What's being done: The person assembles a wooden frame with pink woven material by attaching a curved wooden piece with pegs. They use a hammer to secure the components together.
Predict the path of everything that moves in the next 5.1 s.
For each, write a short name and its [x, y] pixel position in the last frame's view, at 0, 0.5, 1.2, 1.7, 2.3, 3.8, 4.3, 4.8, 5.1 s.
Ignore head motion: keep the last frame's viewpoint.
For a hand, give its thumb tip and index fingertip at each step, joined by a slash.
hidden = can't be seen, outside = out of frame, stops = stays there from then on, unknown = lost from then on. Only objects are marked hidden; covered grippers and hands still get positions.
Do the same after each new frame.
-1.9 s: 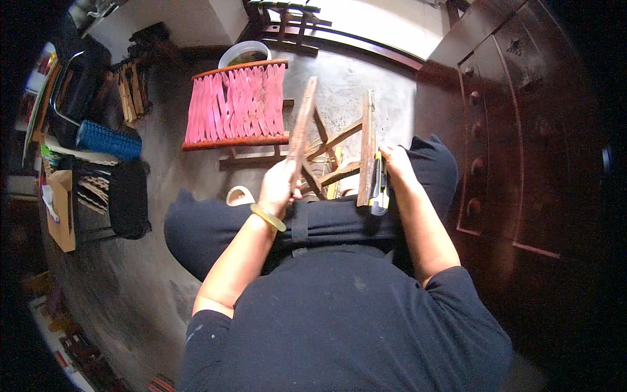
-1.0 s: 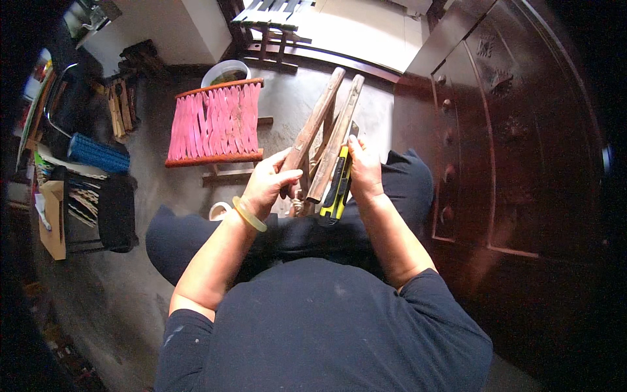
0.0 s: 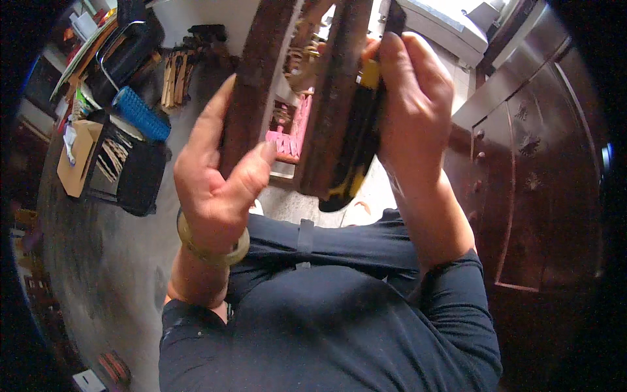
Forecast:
wooden folding stool frame with cut cords: [306, 83] [267, 102] [273, 114] [276, 123] [272, 123] [267, 124] [266, 122] stops
yellow and black utility knife: [360, 127] [314, 152] [322, 175] [325, 189] hidden hidden hidden [354, 180] [335, 172]
left hand: [267, 146]/[247, 80] [289, 153]/[283, 122] [296, 173]/[295, 146] [294, 170]/[289, 149] [283, 176]/[277, 156] [282, 188]/[272, 180] [282, 188]/[273, 180] [279, 189]/[269, 181] [285, 183]/[270, 179]
right hand: [384, 37]/[364, 54] [317, 116]/[314, 126] [323, 139]/[319, 148] [328, 156]/[325, 163] [293, 182]/[295, 180] [321, 153]/[322, 151] [322, 151]/[324, 150] [340, 145]/[343, 153] [331, 136]/[327, 141]

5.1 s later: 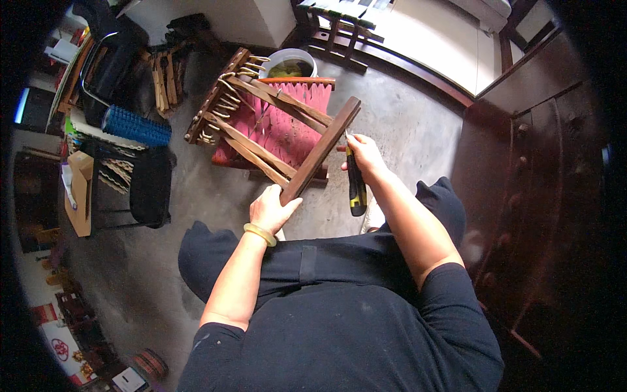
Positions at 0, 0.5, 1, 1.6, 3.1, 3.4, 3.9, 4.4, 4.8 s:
yellow and black utility knife: [355, 178] [339, 194] [357, 210] hidden [375, 185] [380, 111] [386, 169] [391, 109] [374, 187]
left hand: [298, 201]/[280, 197] [296, 106]/[298, 120] [303, 102]/[308, 114] [308, 173]/[303, 159] [305, 174]/[300, 162] stops
right hand: [347, 136]/[342, 140] [332, 147]/[328, 154] [329, 152]/[337, 156] [330, 169]/[332, 168] [332, 161]/[334, 159] [379, 122]/[379, 123] [348, 142]/[347, 140] [389, 121]/[387, 121] [335, 161]/[336, 157]

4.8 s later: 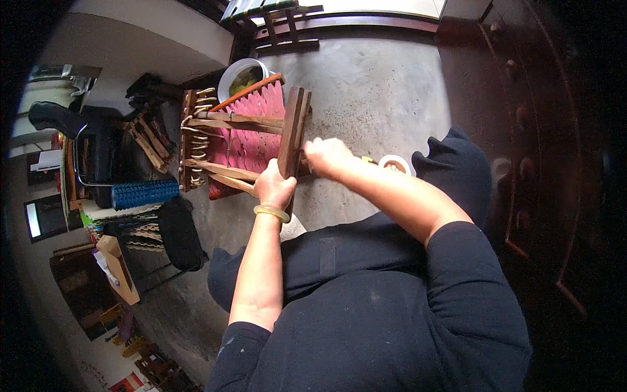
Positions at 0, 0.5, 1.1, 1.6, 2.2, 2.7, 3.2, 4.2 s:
yellow and black utility knife: [365, 160] [326, 112] [367, 168] [360, 178] hidden hidden [324, 81] [362, 176]
left hand: [290, 177]/[281, 167] [290, 177]/[280, 167] [292, 176]/[282, 166] [292, 175]/[282, 166] [291, 175]/[278, 158] [291, 175]/[278, 159] [291, 176]/[278, 160] [291, 172]/[274, 156]
right hand: [315, 151]/[316, 146] [338, 122]/[340, 118] [315, 164]/[318, 162] [314, 170]/[319, 167] [307, 174]/[311, 169] [314, 139]/[318, 136] [330, 89]/[334, 91] [335, 152]/[341, 151]

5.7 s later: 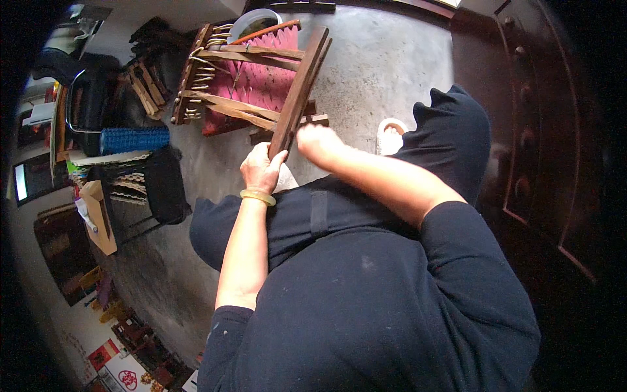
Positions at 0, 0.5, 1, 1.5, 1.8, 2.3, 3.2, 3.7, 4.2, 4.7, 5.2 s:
wooden folding stool frame with cut cords: [250, 83] [248, 84] [248, 83] [245, 81] [244, 82] [244, 78] [231, 82] [161, 78] [225, 100] [238, 106] [236, 103]
left hand: [282, 154]/[272, 150] [283, 153]/[273, 149] [283, 153]/[274, 149] [283, 127]/[263, 117] [303, 90]/[287, 85] [277, 50]/[287, 61] [219, 57]/[239, 55] [138, 83]/[145, 63] [250, 100]/[251, 92] [265, 121]/[270, 114] [263, 115]/[263, 104]
right hand: [303, 141]/[306, 139] [303, 143]/[307, 141] [308, 144]/[311, 141] [340, 143]/[341, 144] [338, 147]/[338, 145] [332, 145]/[332, 144] [329, 146]/[330, 146] [332, 143]/[331, 141] [339, 144]/[338, 141] [350, 142]/[348, 139] [346, 142]/[345, 140]

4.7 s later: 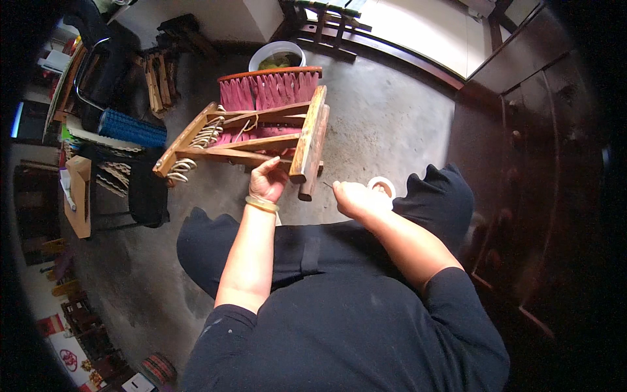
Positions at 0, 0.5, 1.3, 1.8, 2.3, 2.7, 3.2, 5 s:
wooden folding stool frame with cut cords: [250, 137] [249, 134] [248, 140] [248, 138] [248, 140] [248, 140] [246, 145] [236, 142]
yellow and black utility knife: [328, 185] [326, 183] [327, 184] [329, 182] [330, 180] [353, 179] [339, 183] [328, 183]
left hand: [271, 158]/[277, 153] [271, 154]/[274, 143] [275, 165]/[278, 158] [275, 167]/[278, 154] [269, 162]/[275, 157] [277, 165]/[279, 153] [294, 163]/[299, 152] [290, 151]/[290, 141]
right hand: [345, 198]/[343, 195] [340, 196]/[339, 193] [342, 197]/[342, 193] [344, 194]/[343, 191] [344, 193]/[343, 190] [340, 148]/[340, 151] [317, 145]/[325, 148] [317, 201]/[321, 152]

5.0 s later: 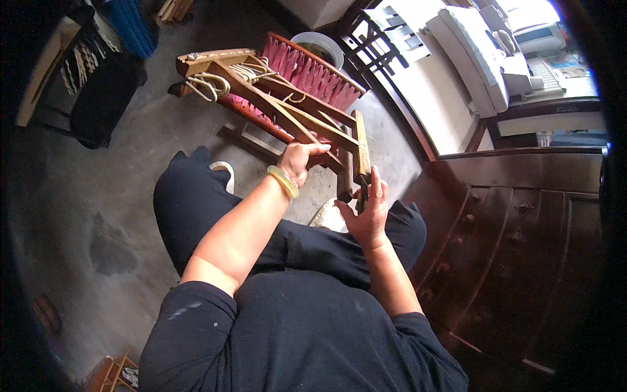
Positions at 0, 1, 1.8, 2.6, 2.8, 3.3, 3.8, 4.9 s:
wooden folding stool frame with cut cords: [279, 106] [281, 106] [339, 80] [336, 60] [350, 68] [354, 72] [350, 73] [349, 56]
yellow and black utility knife: [362, 194] [357, 189] [435, 197] [393, 153] [406, 140] [407, 138] [401, 133] [403, 101]
left hand: [323, 145]/[325, 137] [246, 81]/[251, 92] [312, 5]/[325, 0] [396, 76]/[389, 64] [410, 90]/[402, 75] [411, 104]/[404, 94] [392, 113]/[389, 101] [323, 74]/[318, 62]
right hand: [337, 204]/[376, 168] [342, 197]/[365, 169] [423, 189]/[437, 152] [386, 128]/[394, 118] [399, 112]/[410, 97] [403, 103]/[412, 94] [392, 98]/[415, 93] [398, 66]/[407, 61]

